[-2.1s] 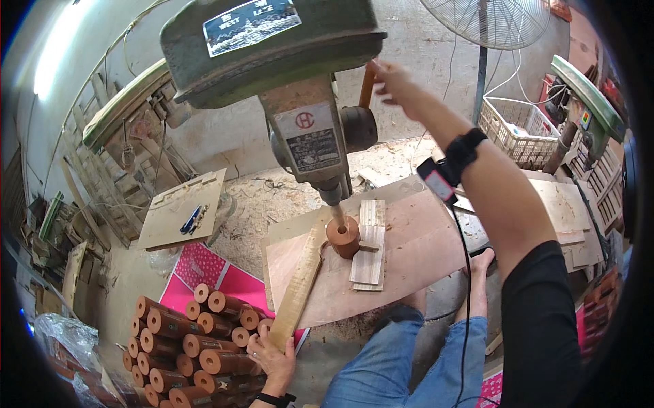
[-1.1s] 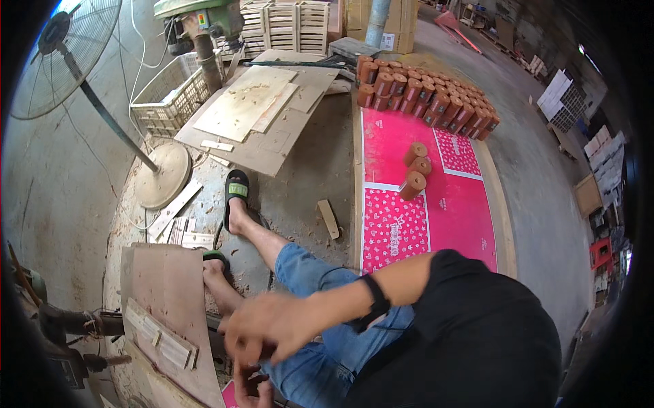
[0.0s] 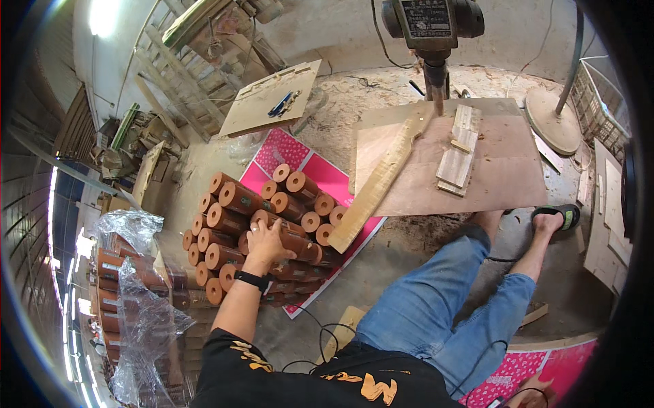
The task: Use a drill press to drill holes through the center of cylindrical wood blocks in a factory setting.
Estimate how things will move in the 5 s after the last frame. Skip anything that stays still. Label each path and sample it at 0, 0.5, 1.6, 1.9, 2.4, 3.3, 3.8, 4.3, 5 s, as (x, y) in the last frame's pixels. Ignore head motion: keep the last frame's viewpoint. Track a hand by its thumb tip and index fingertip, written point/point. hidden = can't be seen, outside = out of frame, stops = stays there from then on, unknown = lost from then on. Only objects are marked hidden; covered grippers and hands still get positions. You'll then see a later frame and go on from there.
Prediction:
long flat wooden stick: (382, 177) (382, 177) (382, 177) (368, 179) (403, 205) (408, 193) (413, 191) stops
drill press feed lever: outside outside outside outside outside (474, 58) outside outside (477, 67)
brown wooden cylinder: (274, 228) (367, 174) (426, 132) stops
left hand: (290, 256)/(276, 221) (362, 201)/(347, 150) (425, 157)/(410, 131) (350, 184)/(332, 167) (400, 249)/(404, 257) (409, 249)/(400, 244) stops
right hand: (541, 379)/(551, 381) (564, 298)/(581, 284) (554, 252)/(570, 226) (522, 78)/(520, 65) outside (466, 58)/(466, 51) outside outside (484, 68)/(477, 81)

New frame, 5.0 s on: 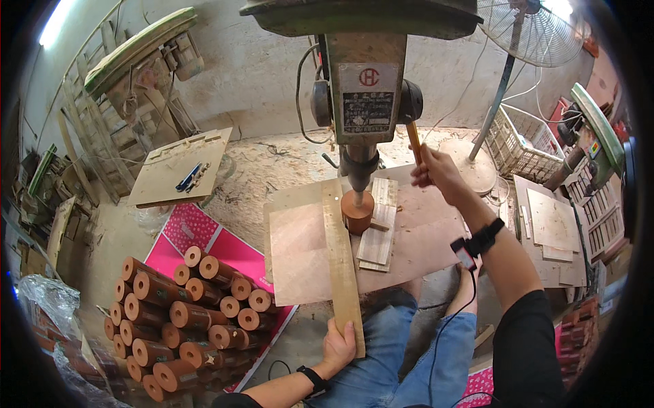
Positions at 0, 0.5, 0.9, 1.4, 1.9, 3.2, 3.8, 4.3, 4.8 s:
long flat wooden stick: (342, 265) (342, 265) (339, 267) (338, 260) (327, 234) (327, 234) (291, 263) (302, 257) (302, 257)
drill press feed lever: (415, 143) (433, 155) (453, 86) (416, 61) stops
brown wooden cylinder: (358, 211) (358, 211) (358, 211) (358, 211) (360, 211) (500, 381) hidden hidden hidden
brown wooden cylinder: (176, 374) (176, 374) (176, 374) (176, 374) (176, 374) hidden hidden (152, 355) (207, 352)
left hand: (350, 323)/(340, 319) (350, 320)/(341, 316) (348, 320)/(338, 317) (350, 331)/(315, 303) (365, 232)/(336, 204) (346, 335)/(350, 316) (300, 350)/(289, 327) (153, 361)/(128, 340) (216, 372)/(185, 328)
right hand: (422, 144)/(412, 155) (437, 189)/(450, 164) (480, 76)/(487, 70) (416, 96)/(421, 98) (480, 306)/(479, 297) (487, 376)/(501, 385) (520, 333)/(524, 329) (524, 322)/(522, 320) (502, 316)/(502, 312)

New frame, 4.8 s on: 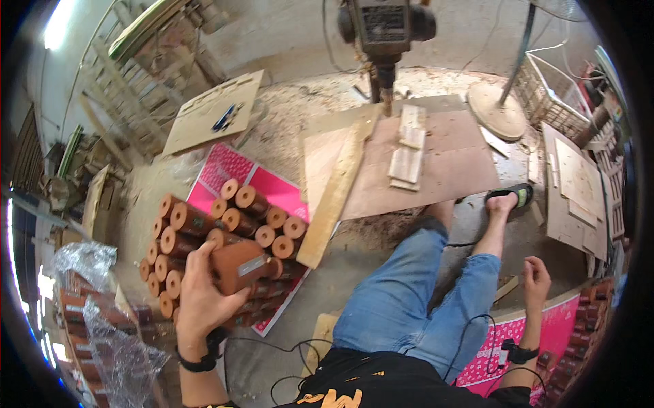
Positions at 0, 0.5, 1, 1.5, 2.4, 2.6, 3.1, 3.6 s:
long flat wooden stick: (338, 188) (338, 188) (338, 188) (338, 188) (333, 188) (339, 191) (375, 195) (373, 193)
drill press feed lever: outside outside outside outside outside outside outside (455, 55)
brown wooden cylinder: (239, 265) (372, 143) (382, 134) stops
left hand: (247, 290)/(220, 243) (382, 156)/(351, 130) (388, 150)/(369, 131) (391, 149)/(371, 130) (314, 210)/(295, 201) (318, 251)/(314, 266) (379, 248)/(374, 247) (380, 248)/(372, 246)
right hand: (529, 264)/(530, 260) (523, 287)/(524, 282) (508, 276)/(510, 269) (507, 261)/(511, 252) (518, 186)/(517, 173) (490, 59)/(484, 57) outside (483, 82)/(466, 58)

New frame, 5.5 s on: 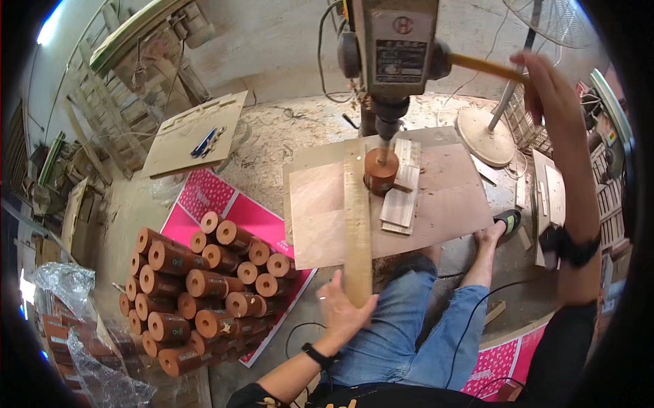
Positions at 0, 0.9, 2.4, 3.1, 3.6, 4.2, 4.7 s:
long flat wooden stick: (357, 222) (322, 215) stops
drill press feed lever: (488, 67) (432, 13) stops
brown wooden cylinder: (170, 257) (170, 257) (170, 257) (178, 249) (371, 191) (382, 170) (386, 170)
left hand: (375, 298)/(337, 272) (400, 181)/(379, 151) (198, 299)/(177, 280) (184, 258)/(163, 234) (369, 203)/(354, 162) (385, 186)/(373, 159) (394, 191)/(372, 165)
right hand: (529, 56)/(515, 75) (502, 264)/(498, 256) (531, 353)/(544, 349) (536, 314)/(540, 306) (524, 308)/(528, 299) (520, 310)/(525, 301) (512, 272)/(514, 260)

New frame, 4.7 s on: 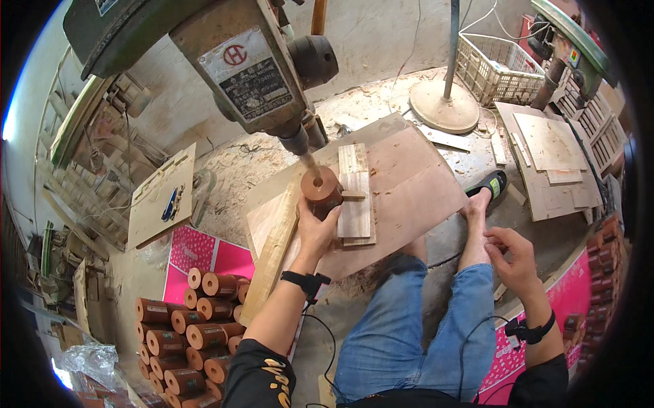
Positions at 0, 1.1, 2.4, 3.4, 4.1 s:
long flat wooden stick: (272, 250) (272, 250) (328, 251) stops
drill press feed lever: (319, 17) (319, 17) (392, 84) (353, 6) (346, 4)
left hand: (338, 207)/(310, 189) (249, 260)/(228, 256) (354, 295)/(345, 294) (364, 294)/(351, 296) (361, 298)/(349, 300)
right hand: (491, 246)/(489, 233) (517, 267)/(518, 254) (428, 108)/(399, 70) outside outside

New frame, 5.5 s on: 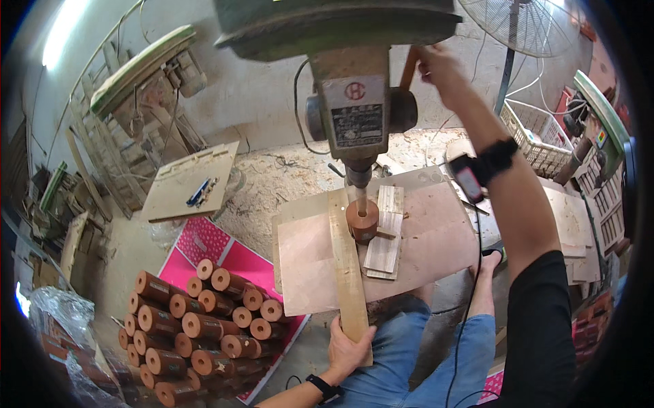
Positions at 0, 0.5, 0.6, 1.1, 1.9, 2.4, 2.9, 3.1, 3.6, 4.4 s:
long flat wooden stick: (347, 273) (305, 257) (300, 262) (299, 269) stops
brown wooden cylinder: (363, 219) (363, 219) (363, 219) (362, 224) (515, 393) (526, 403) hidden hidden hidden hidden
brown wooden cylinder: (166, 363) (166, 363) (166, 363) hidden hidden hidden hidden hidden (163, 357) (347, 230)
left hand: (368, 327)/(340, 320) (279, 303)/(260, 280) (291, 281)/(272, 256) (369, 244)/(354, 217) (388, 349)/(400, 326) (316, 324)/(315, 302) (290, 362)/(279, 350) (185, 358)/(166, 346) (170, 372)/(153, 340) (350, 247)/(331, 211)
right hand: (410, 38)/(411, 40) (459, 201)/(459, 183) (478, 253)/(476, 238) (500, 341)/(504, 328) (513, 386)/(516, 395) (529, 397)/outside (518, 371)/(524, 365) (537, 328)/(537, 322) (518, 316)/(517, 310) (511, 339)/(512, 335)

